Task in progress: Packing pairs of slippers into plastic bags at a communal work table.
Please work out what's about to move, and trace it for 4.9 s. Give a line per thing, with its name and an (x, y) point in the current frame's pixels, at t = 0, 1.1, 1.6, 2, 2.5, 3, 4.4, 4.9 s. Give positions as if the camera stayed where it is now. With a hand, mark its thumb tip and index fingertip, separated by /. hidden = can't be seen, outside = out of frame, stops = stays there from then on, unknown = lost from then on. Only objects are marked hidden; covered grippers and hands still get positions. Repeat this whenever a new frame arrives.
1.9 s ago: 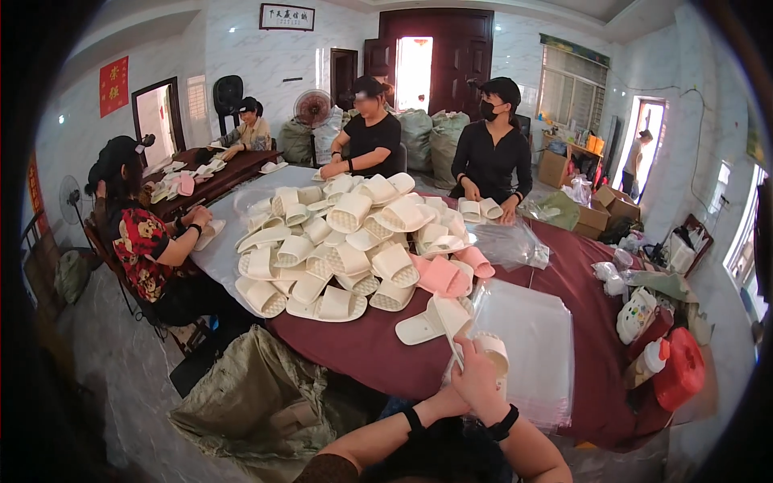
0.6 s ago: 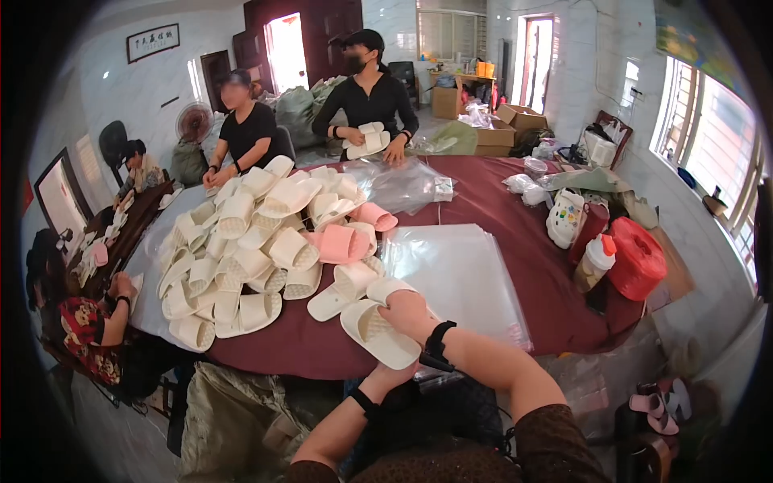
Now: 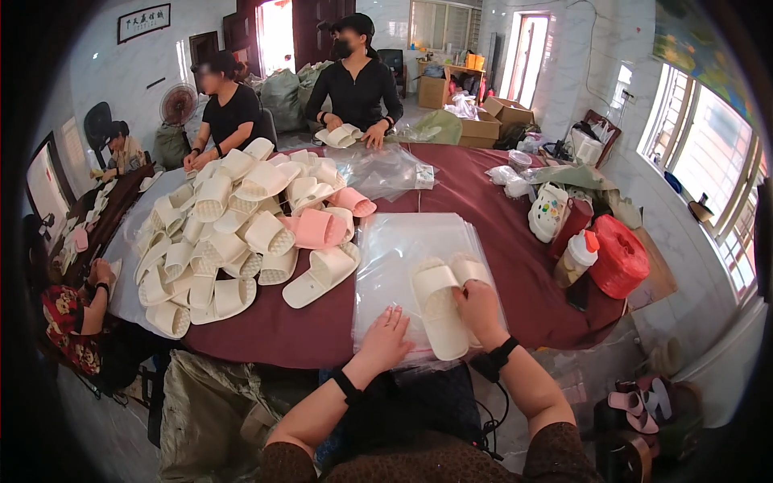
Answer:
pair of cream slippers: (448, 302) (479, 349) (453, 362) (442, 348) (423, 323) (417, 312) (416, 288) (416, 288)
clear plastic bag: (413, 275) (424, 283) (432, 278) (432, 279) (420, 288) (425, 290) (419, 291) (413, 292)
left hand: (411, 343)/(406, 317) (404, 341)/(406, 323) (410, 320)/(411, 314) (425, 330)/(431, 318) (437, 338)/(446, 327) (441, 343)/(454, 340) (352, 336)/(366, 320) (348, 322)/(353, 318)
right hand: (453, 288)/(465, 294) (485, 341)/(483, 336) (455, 354)/(462, 350) (441, 333)/(450, 328) (426, 320)/(432, 318) (422, 321)/(417, 316) (482, 330)/(476, 312) (480, 336)/(476, 326)

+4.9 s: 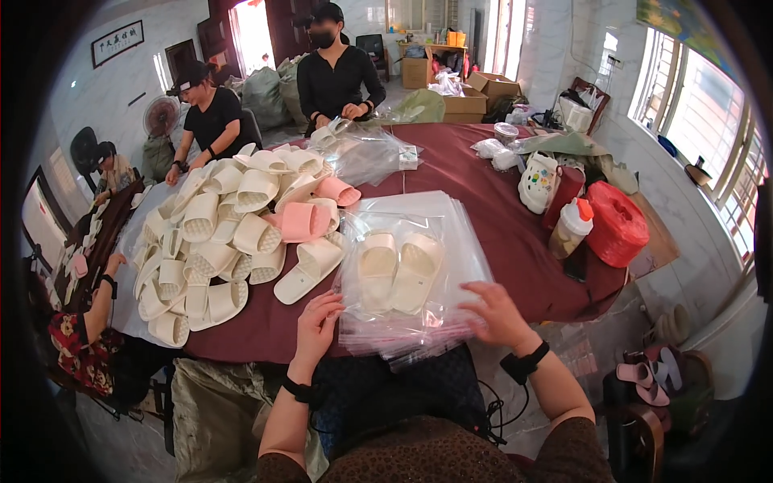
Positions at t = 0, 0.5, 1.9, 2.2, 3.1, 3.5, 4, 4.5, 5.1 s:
pair of cream slippers: (399, 273) (402, 264) (406, 273) (410, 267) (422, 263) (417, 260) (420, 263) (421, 266) (429, 248)
clear plastic bag: (401, 275) (405, 269) (405, 267) (408, 268) (422, 259) (416, 256) (418, 259) (420, 262) (425, 246)
left hand: (338, 311)/(342, 307) (338, 308)/(345, 301) (387, 298)/(360, 285) (392, 276)/(388, 272) (422, 292)/(410, 274) (417, 291)/(405, 274) (426, 291)/(412, 271) (424, 290)/(411, 270) (439, 291)/(427, 272)
right hand: (474, 315)/(469, 306) (472, 286)/(470, 284) unknown

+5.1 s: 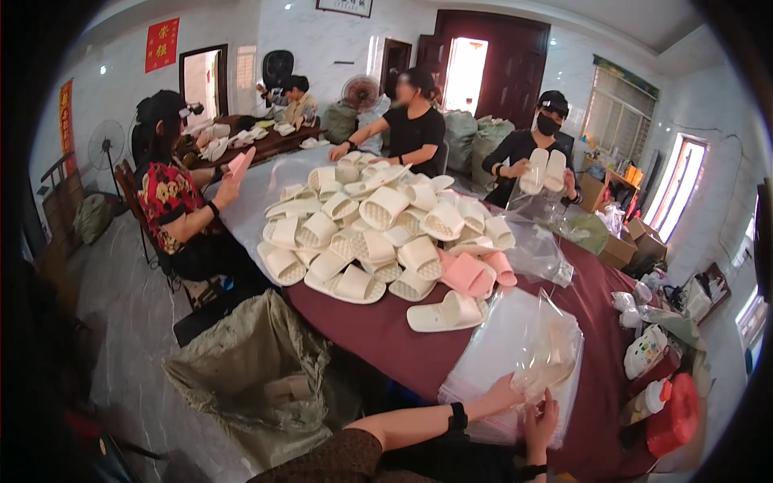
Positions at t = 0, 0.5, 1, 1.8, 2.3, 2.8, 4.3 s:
pair of cream slippers: (546, 359) (383, 292) (255, 378) (291, 397) hidden hidden hidden
clear plastic bag: (543, 355) (382, 300) (255, 382) (291, 399) hidden hidden hidden
pink slipper: (466, 273) (466, 273) (466, 273) (466, 273) (466, 273) (466, 273) (473, 172)
left hand: (528, 396)/(527, 376) (348, 344)/(353, 313) (249, 385)/(236, 369) (356, 395)/(346, 404) (356, 404)/(334, 398) (463, 284)/(455, 263) (465, 204)/(468, 192)
right hand: (530, 410)/(548, 393) (538, 409)/(542, 405) (536, 407)/(540, 404) (542, 409)/(544, 406) (535, 409)/(538, 407) (530, 412)/(532, 411) (528, 409)/(530, 408)

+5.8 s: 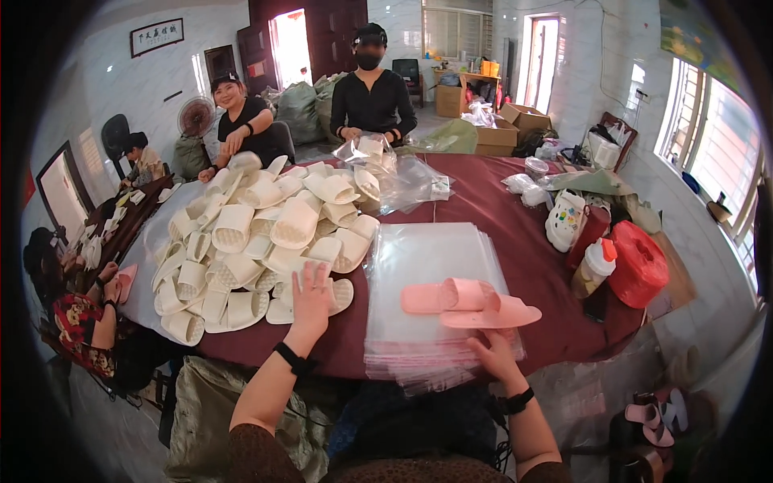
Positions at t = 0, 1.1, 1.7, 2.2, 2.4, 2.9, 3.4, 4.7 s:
pink slipper: (489, 314) (464, 299) (460, 303) (474, 290) (481, 286) (514, 329) (473, 364) (470, 300)
pink slipper: (444, 297) (420, 296) (413, 302) (436, 306) (454, 294) (479, 337) (458, 400) (444, 307)
left hand: (329, 303)/(330, 280) (410, 310)/(404, 317) (421, 339)/(402, 307) (438, 358)/(427, 320) (436, 357)/(423, 323) (430, 344)/(428, 331) (426, 324)/(430, 317) (454, 336)/(468, 317)
right hand: (473, 339)/(476, 328) (472, 312)/(471, 319) (435, 310)/(456, 299) (451, 291)/(463, 294) (474, 276)/(480, 282) (501, 323)/(506, 325) (484, 381)/(477, 365) (469, 300)/(473, 295)

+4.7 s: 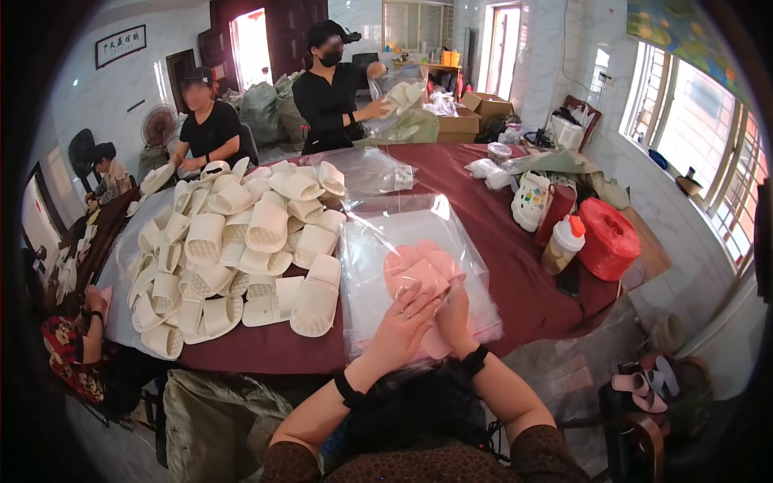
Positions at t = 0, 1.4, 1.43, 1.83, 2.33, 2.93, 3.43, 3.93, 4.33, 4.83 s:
pink slipper: (437, 284) (395, 263) (395, 263) (395, 263) (402, 272) (407, 295) (406, 290) (405, 290) (409, 286) (418, 278)
pink slipper: (412, 293) (363, 277) (363, 277) (363, 277) (367, 282) (368, 302) (367, 298) (367, 299) (375, 297) (390, 273)
clear plastic bag: (408, 272) (385, 288) (386, 289) (398, 291) (400, 292) (401, 304) (393, 301) (392, 300) (393, 297) (405, 286)
left hand: (426, 321)/(437, 300) (376, 331)/(380, 311) (374, 333)/(377, 312) (350, 349)/(347, 320) (365, 349)/(373, 339) (360, 327)/(356, 303) (381, 339)/(377, 313) (371, 321)/(347, 310) (375, 309)/(370, 300) (418, 302)/(416, 292)
right hand: (437, 285)/(440, 280) (395, 343)/(389, 331) (405, 346)/(399, 336) (480, 316)/(464, 300) (467, 324)/(463, 322) (445, 304)/(455, 295) (414, 310)/(424, 297) (415, 309)/(427, 295) (416, 307)/(428, 296) (431, 309)/(431, 291)

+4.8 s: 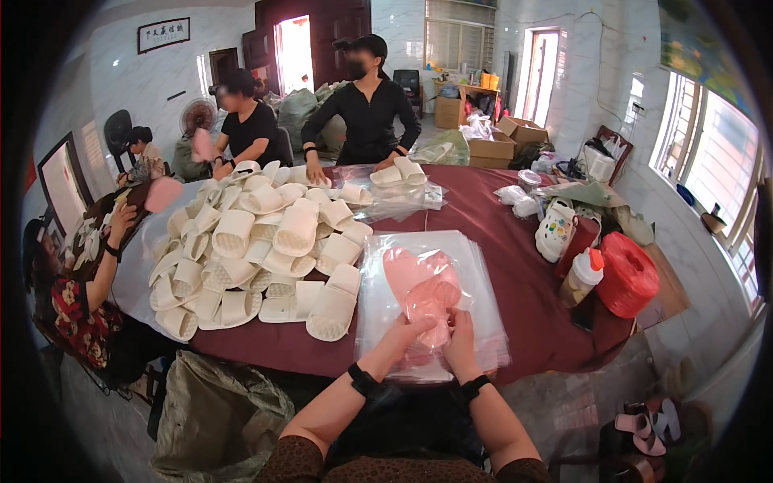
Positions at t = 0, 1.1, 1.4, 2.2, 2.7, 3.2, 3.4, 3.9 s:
pink slipper: (435, 296) (211, 440) (237, 417) hidden hidden (255, 417) stops
pink slipper: (409, 289) (201, 432) (227, 411) hidden hidden hidden hidden hidden
clear plastic bag: (422, 302) (214, 450) (241, 431) hidden hidden (254, 421) stops
pair of cream slippers: (314, 302) (314, 302) (314, 302) (322, 302) (326, 282) (426, 304) stops
left hand: (432, 319)/(433, 310) (207, 454)/(206, 442) (232, 433)/(218, 429) (332, 327)/(321, 284) (308, 285)/(311, 281) (426, 301)/(421, 292) (414, 331)/(397, 300) (414, 352)/(401, 324)
right hand: (445, 328)/(448, 311) (445, 324)/(444, 318) (449, 325)/(448, 319) (443, 327)/(442, 323) (441, 326)/(441, 321) (460, 321)/(467, 309) (461, 316)/(473, 304) (439, 283)/(439, 267)

